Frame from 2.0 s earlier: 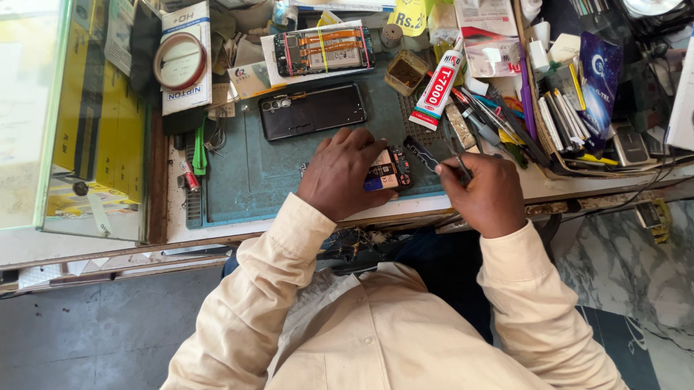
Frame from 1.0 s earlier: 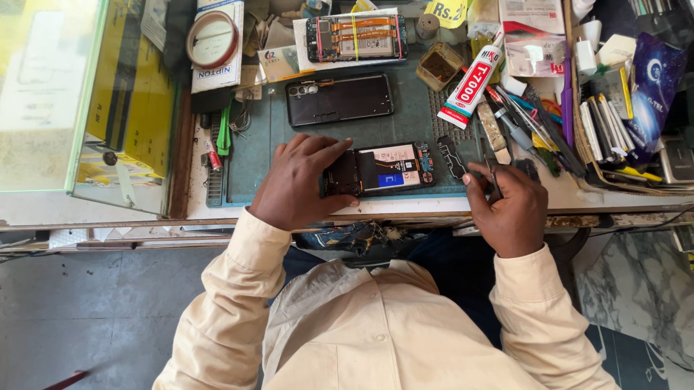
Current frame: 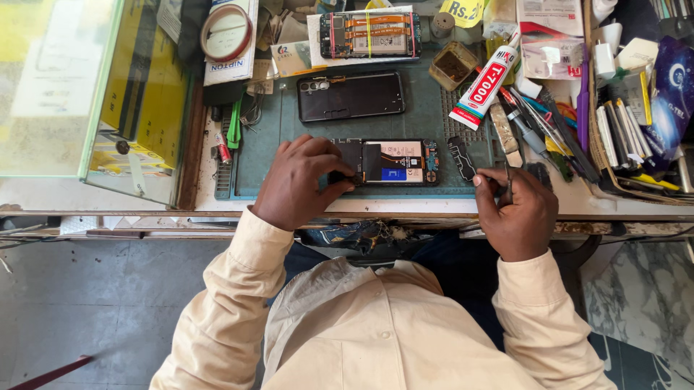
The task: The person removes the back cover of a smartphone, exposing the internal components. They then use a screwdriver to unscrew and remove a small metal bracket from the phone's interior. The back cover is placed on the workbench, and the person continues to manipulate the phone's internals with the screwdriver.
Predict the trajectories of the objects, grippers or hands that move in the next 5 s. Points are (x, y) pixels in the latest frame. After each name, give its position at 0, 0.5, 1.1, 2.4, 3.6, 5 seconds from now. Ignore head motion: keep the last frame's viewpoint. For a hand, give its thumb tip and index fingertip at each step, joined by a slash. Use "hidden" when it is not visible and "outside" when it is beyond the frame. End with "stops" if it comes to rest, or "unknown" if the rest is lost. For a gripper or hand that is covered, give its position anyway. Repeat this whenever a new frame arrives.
metal tweezers: (507, 182) (512, 182) (516, 181) (481, 143) hidden (483, 161)
small black camera lens piece: (354, 179) hidden hidden (352, 96) stops
left hand: (348, 189)/(349, 174) (348, 123)/(345, 126) (366, 95)/(362, 92) (383, 192)/(372, 126) (380, 196)/(373, 114) (337, 140)/(340, 107)
right hand: (479, 177)/(484, 172) (482, 176)/(486, 173) (486, 176)/(490, 171) (474, 151)/(477, 131) (427, 185)/(444, 104) (392, 199)/(389, 125)

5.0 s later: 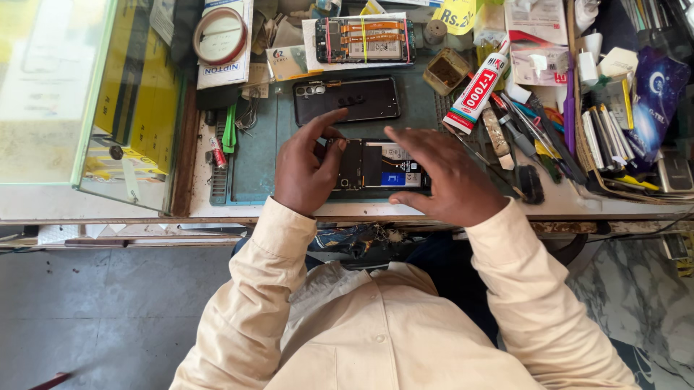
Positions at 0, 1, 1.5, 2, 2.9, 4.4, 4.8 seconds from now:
opened smartphone: (374, 166) (466, 122) (474, 121) (472, 124) (463, 124) (468, 127) (453, 139)
left hand: (340, 144)/(344, 111) (469, 208)/(431, 126) (467, 203)/(456, 137) (466, 220)/(453, 140) (460, 230)/(454, 155) (449, 221)/(445, 133) (420, 196)/(390, 110)
right hand: (394, 203)/(394, 129) (520, 129)/(453, 110) (527, 129)/(463, 110) (525, 128)/(462, 111) (507, 133)/(460, 115) (519, 136)/(455, 121) (496, 161)/(440, 142)

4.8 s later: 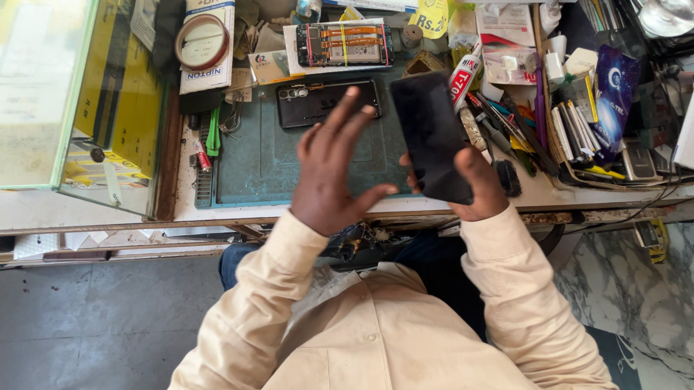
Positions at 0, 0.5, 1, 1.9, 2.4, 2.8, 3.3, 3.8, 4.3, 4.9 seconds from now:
opened smartphone: (432, 136) (359, 159) (355, 160) (357, 162) (353, 163) (355, 163) (357, 162) (358, 164) (352, 167) (352, 170)
grey precision screwdriver: hidden (496, 132) (496, 132) (496, 132) (496, 132) (496, 132) (494, 126) (513, 111) (368, 149) (358, 165)
left hand: (400, 191)/(367, 107) (328, 186)/(306, 119) (325, 188)/(309, 128) (328, 194)/(312, 138) (328, 198)/(309, 139) (323, 194)/(311, 138) (325, 193)/(311, 137) (329, 195)/(314, 140) (323, 205)/(308, 142) (324, 208)/(309, 143)
right hand: (470, 154)/(419, 139) (365, 195)/(361, 130) (366, 193)/(364, 124) (415, 149)/(417, 139) (400, 152)/(400, 142) (505, 123)/(503, 112) (504, 141)/(507, 122) (508, 121)/(517, 107) (361, 168)/(383, 115) (353, 184)/(361, 138)

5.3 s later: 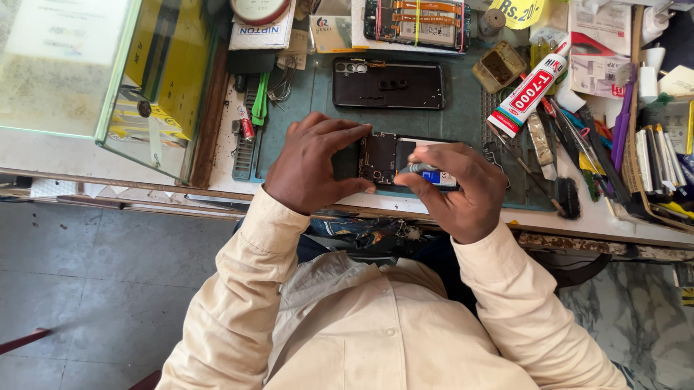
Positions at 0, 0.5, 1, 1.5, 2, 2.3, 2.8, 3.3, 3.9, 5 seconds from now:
right hand: (400, 178)/(426, 150) (398, 171)/(413, 132) (409, 169)/(415, 127) (401, 175)/(425, 126) (416, 170)/(428, 120) (415, 167)/(421, 121) (416, 169)/(421, 120) (412, 171)/(421, 122) (438, 170)/(416, 123) (419, 171)/(424, 116)

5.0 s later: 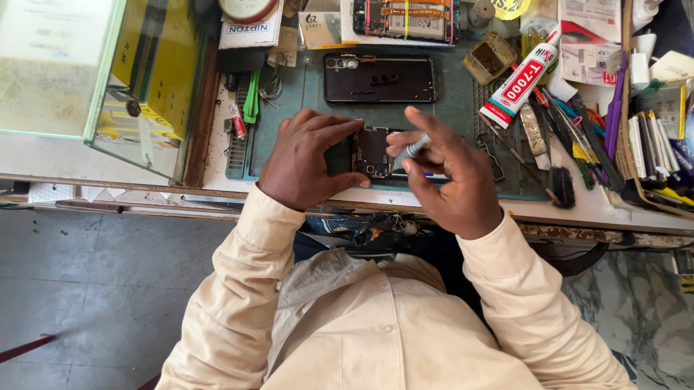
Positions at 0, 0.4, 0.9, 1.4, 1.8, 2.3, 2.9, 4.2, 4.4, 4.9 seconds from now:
grey precision screwdriver: (410, 152) (433, 117) (443, 41) (457, 42) (423, 117) (422, 117) (414, 122) (419, 115) (419, 118) (433, 101)
right hand: (410, 164)/(413, 109) (419, 128)/(458, 67) (423, 45)/(438, 37) (437, 57)/(451, 45) (403, 132)/(423, 82) (400, 133)/(420, 87) (403, 132)/(402, 91) (430, 126)/(412, 72) (438, 132)/(410, 83) (422, 117)/(455, 38)

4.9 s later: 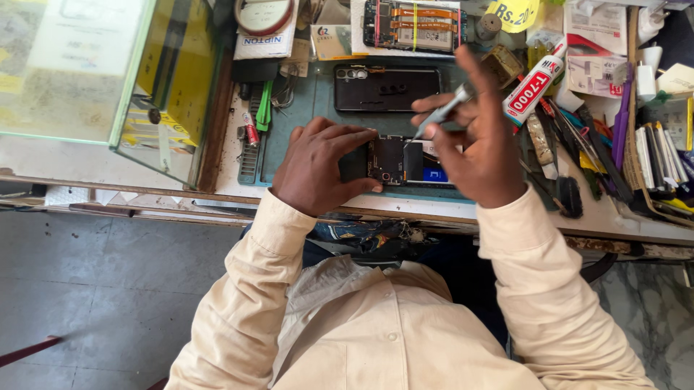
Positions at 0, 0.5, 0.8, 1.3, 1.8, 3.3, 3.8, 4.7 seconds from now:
grey precision screwdriver: (440, 113) (478, 50) (475, 50) (430, 109) (428, 111) (429, 111) (429, 112) (436, 111)
left hand: (376, 194)/(374, 130) (376, 194)/(374, 132) (376, 194)/(373, 134) (376, 195)/(374, 134) (376, 196)/(375, 134) (387, 197)/(381, 133) (387, 193)/(381, 131) (389, 194)/(387, 137)
right hand: (429, 127)/(462, 52) (466, 50)/(476, 40) (464, 45)/(471, 39) (412, 125)/(429, 66) (410, 126)/(424, 73) (438, 111)/(423, 75) (416, 115)/(425, 73) (422, 124)/(432, 78)

